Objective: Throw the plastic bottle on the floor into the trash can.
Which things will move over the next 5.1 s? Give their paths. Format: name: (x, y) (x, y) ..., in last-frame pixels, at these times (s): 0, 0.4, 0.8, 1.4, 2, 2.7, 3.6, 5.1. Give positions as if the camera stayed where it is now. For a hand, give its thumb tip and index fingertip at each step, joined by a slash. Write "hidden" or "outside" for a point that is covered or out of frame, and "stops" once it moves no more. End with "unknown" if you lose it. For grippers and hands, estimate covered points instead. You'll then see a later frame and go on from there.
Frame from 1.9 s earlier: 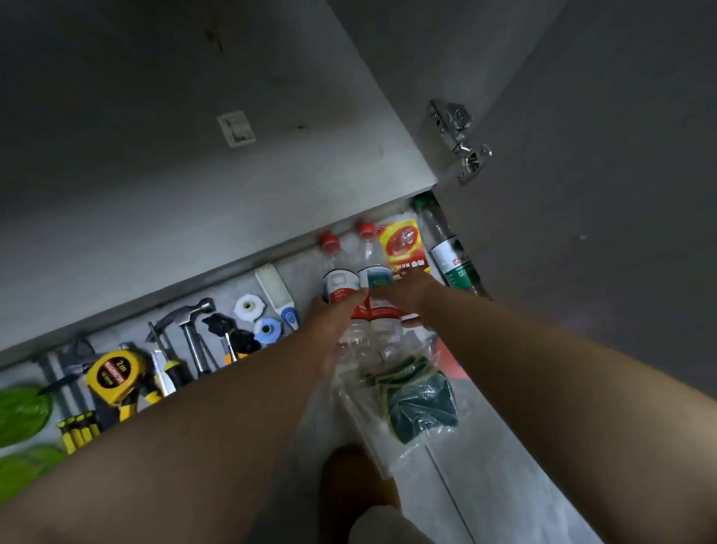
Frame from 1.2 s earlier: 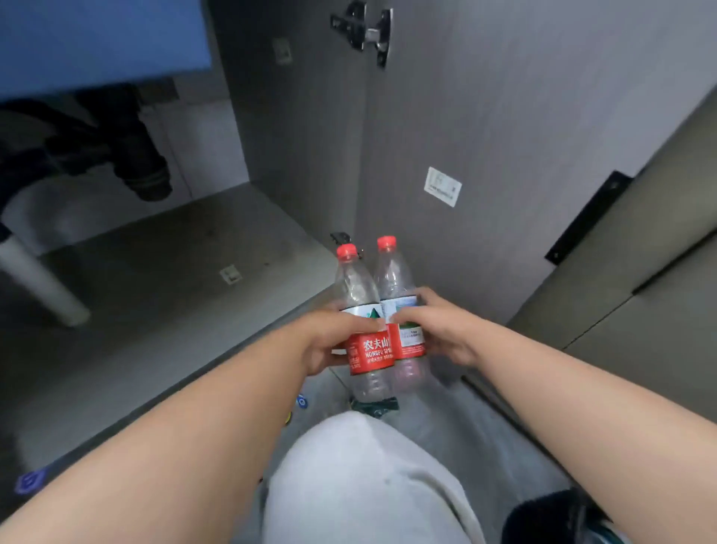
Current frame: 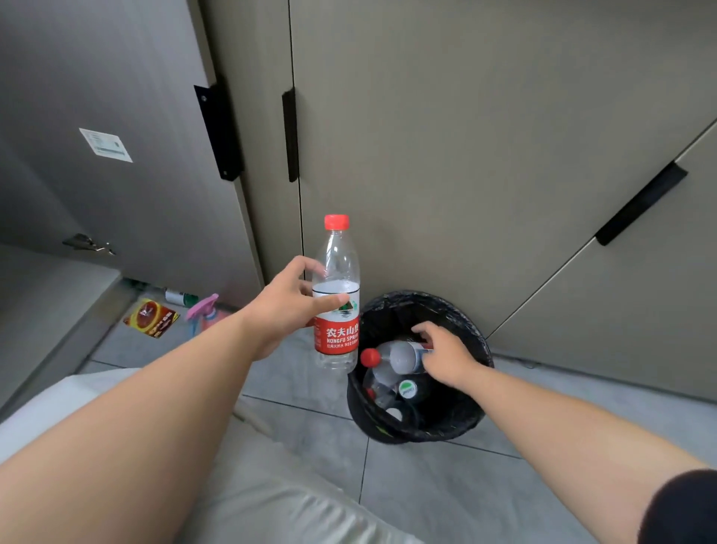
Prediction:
clear bottle with red cap: (336, 298) (367, 305) (434, 374) (424, 406) stops
clear bottle with red cap: (399, 358) (404, 373) stops
clear bottle with green cap: (174, 296) (174, 296) (174, 296) (174, 296) (174, 296) (165, 293) (82, 392) (371, 305)
red and yellow packet: (151, 317) (151, 317) (151, 317) (151, 317) (151, 317) (151, 317) (124, 337) (438, 342)
left hand: (347, 298)/(331, 278) (368, 314)/(365, 284) (364, 315)/(364, 305) (310, 307)/(311, 304) (98, 355)/(101, 350) (125, 366)/(126, 359) (76, 381)/(91, 386) (386, 303)/(366, 269)
right hand: (426, 358)/(412, 335) (367, 297)/(369, 280) (440, 388)/(435, 359) (405, 346)/(387, 356) (181, 322)/(168, 324) (171, 325)/(182, 292) (132, 344)/(126, 322) (431, 339)/(434, 306)

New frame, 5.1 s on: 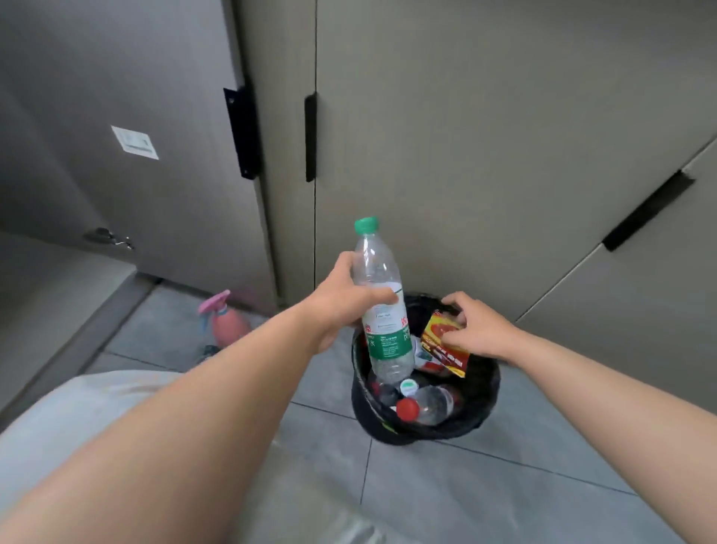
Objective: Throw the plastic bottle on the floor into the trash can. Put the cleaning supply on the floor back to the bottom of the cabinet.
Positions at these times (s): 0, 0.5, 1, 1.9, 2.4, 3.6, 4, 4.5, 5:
clear bottle with green cap: (382, 303) (395, 306) (414, 313) (392, 301) (392, 301) hidden hidden hidden hidden
red and yellow packet: (446, 342) (442, 379) (442, 379) hidden hidden hidden hidden hidden hidden
pink spray bottle: (226, 322) (226, 322) (226, 322) (226, 322) (226, 322) (160, 306) (156, 301) stops
left hand: (397, 300)/(378, 268) (408, 307)/(393, 278) (356, 298)/(360, 288) (133, 294)/(138, 288) (169, 379)/(164, 371) (146, 393)/(141, 401) outside outside outside
right hand: (439, 339)/(442, 308) (417, 329)/(407, 286) (422, 331)/(412, 295) (251, 321)/(234, 311) (228, 341)/(240, 316) (147, 307)/(164, 289) (10, 459)/(21, 457) outside outside

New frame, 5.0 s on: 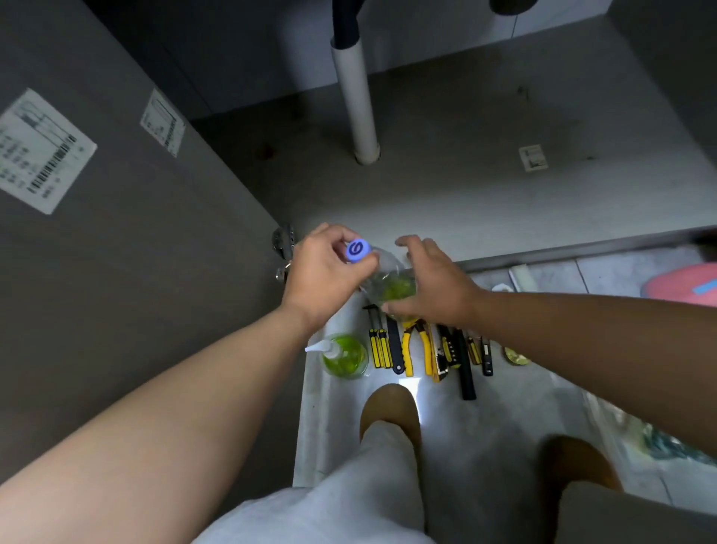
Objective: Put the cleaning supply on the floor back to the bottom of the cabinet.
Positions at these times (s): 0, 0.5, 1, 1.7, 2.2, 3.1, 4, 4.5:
blue-capped bottle of green liquid: (383, 276) (470, 295) (600, 332) outside outside stops
pump bottle of green soap: (342, 354) (346, 355) (467, 300) (647, 287) (649, 269) (632, 270) stops
round yellow-labelled tape roll: (516, 354) (516, 354) (516, 354) (516, 354) (516, 354) (516, 354) (587, 321) (588, 297)
left hand: (374, 255)/(367, 250) (343, 353)/(343, 340) (477, 295)/(479, 283) (674, 276)/(678, 268) (671, 250)/(668, 249) (497, 311)/(513, 305) (470, 318)/(485, 296) (481, 318)/(493, 308)
right hand: (382, 311)/(395, 246) (468, 318)/(468, 278) (603, 359)/(620, 315) outside (712, 298)/outside (555, 374)/(554, 352) (574, 326)/(601, 324) (587, 317)/(598, 311)

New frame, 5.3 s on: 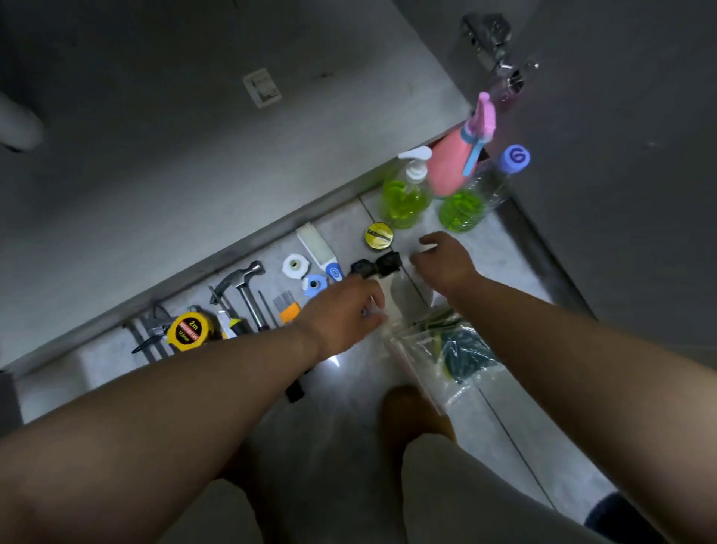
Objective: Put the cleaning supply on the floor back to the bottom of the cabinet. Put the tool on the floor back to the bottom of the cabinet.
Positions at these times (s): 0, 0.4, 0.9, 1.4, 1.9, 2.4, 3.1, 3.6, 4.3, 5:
small black plastic pieces: (375, 266) (375, 268) (375, 268) (375, 268) (375, 268) (375, 268) (375, 268) (362, 272) (401, 275) (401, 275)
clear bag of green scouring pads: (450, 353) (467, 342) (493, 287) (507, 271) (495, 277) (494, 262) stops
blue and white brush: (325, 258) (325, 258) (325, 258) (325, 258) (325, 258) (325, 258) (325, 258) (325, 258) (321, 268) (370, 271)
black voltage tester pen: (316, 337) (316, 337) (316, 337) (316, 337) (316, 337) (316, 337) (325, 349) (335, 353) stops
black and yellow bit screwdriver: hidden (245, 339) (245, 339) (245, 339) (245, 339) (245, 339) (245, 339) (252, 357) hidden hidden
left hand: (384, 319)/(381, 307) (445, 344)/(426, 311) (464, 317)/(464, 288) (505, 327)/(488, 286) (396, 319)/(396, 302) (231, 337)/(239, 325) (221, 391)/(246, 334) (238, 363)/(255, 335) (277, 320)/(292, 267) (283, 315)/(300, 267)
right hand: (413, 257)/(418, 245) (504, 327)/(504, 352) (488, 297)/(487, 285) (524, 262)/(530, 289) (537, 275)/(541, 333) (355, 306)/(353, 314) (346, 362)/(317, 331) (382, 297)/(367, 263) (336, 308)/(350, 286) (380, 309)/(389, 282)

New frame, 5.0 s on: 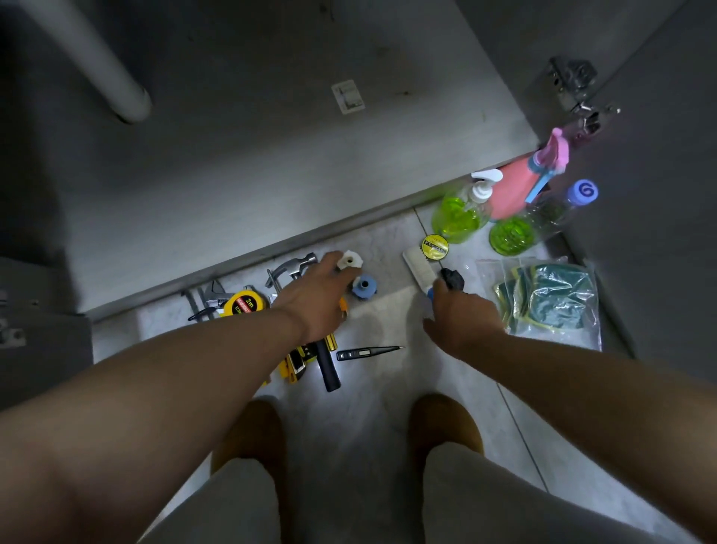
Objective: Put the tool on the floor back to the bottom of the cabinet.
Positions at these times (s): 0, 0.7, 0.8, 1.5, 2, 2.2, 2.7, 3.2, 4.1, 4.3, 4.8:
white round fitting: (350, 262) (371, 244) stops
blue round fitting: (364, 286) (395, 256) (401, 250) stops
claw hammer with black handle: (320, 350) (320, 350) (320, 350) (320, 350) (297, 325) (299, 324) (326, 331) (211, 371) (162, 374) (164, 369) (167, 362)
adjustable wrench: (230, 331) (230, 331) (230, 331) (230, 331) (225, 312) (227, 309) (231, 308) (145, 356) (145, 356) (145, 356) (227, 329)
yellow-handled pliers: (263, 345) (263, 345) (263, 345) (263, 345) (268, 346) (277, 344) (299, 340) hidden hidden hidden (304, 321)
yellow tape measure: (243, 305) (243, 305) (243, 305) (243, 305) (250, 308) (252, 310) (275, 306) (270, 309) (290, 303) (293, 301) (325, 267)
yellow utility knife: (287, 343) (287, 343) (287, 343) (287, 343) (287, 343) (295, 325) (292, 327) (286, 330) stops
yellow and black screwdriver: hidden hidden hidden (209, 354) hidden hidden hidden hidden (234, 344) stops
yellow and black screwdriver: hidden hidden hidden (223, 351) (250, 349) (261, 348) (288, 346) hidden hidden hidden hidden
black and yellow bit screwdriver: hidden hidden hidden (293, 326) (294, 331) (298, 353) (321, 345) stops
left hand: (336, 307)/(357, 265) (355, 270)/(374, 235) (357, 269)/(377, 232) (226, 352)/(190, 338) (246, 358)/(235, 334) (259, 355)/(245, 334) (282, 363)/(281, 308) (242, 398)/(255, 375) (165, 391)/(178, 378) (172, 377)/(161, 363) (285, 353)/(276, 347)
right hand: (426, 316)/(437, 292) (394, 266)/(410, 251) (402, 262)/(417, 245) (315, 340)/(326, 335) (312, 328)/(319, 325) (314, 335)/(320, 336) (330, 338)/(337, 334) (205, 367)/(231, 364) (285, 366)/(270, 341) (286, 359)/(275, 339) (322, 340)/(311, 319)

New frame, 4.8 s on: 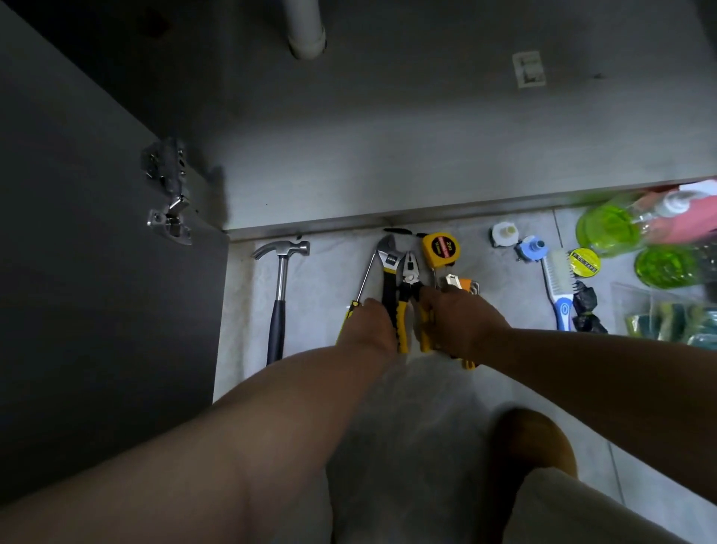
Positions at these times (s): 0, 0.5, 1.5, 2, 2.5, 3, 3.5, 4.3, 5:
adjustable wrench: (389, 280) (397, 280) (304, 314) (310, 288) stops
yellow-handled pliers: (411, 297) (411, 297) (411, 297) (411, 297) (411, 297) (411, 297) (421, 294) (431, 282) (429, 286)
yellow utility knife: (454, 285) (454, 285) (454, 285) (454, 285) (454, 285) (476, 325) (495, 308) (352, 312) (334, 298)
yellow and black screwdriver: (356, 301) (356, 301) (356, 301) (356, 301) (366, 274) (369, 273) (384, 289) (411, 317) (411, 317)
left hand: (386, 322)/(375, 313) (389, 338)/(385, 321) (284, 322)/(270, 311) (296, 328)/(280, 319) (374, 316)/(368, 307) (403, 305)/(368, 280) (437, 324)/(417, 288) (349, 320)/(342, 309) (349, 326)/(343, 299)
right hand: (428, 320)/(420, 296) (414, 325)/(416, 317) (317, 349)/(307, 326) (319, 352)/(302, 305) (442, 310)/(436, 294) (454, 330)/(477, 321) (476, 317)/(482, 319) (410, 308)/(416, 316) (434, 331)/(438, 318)

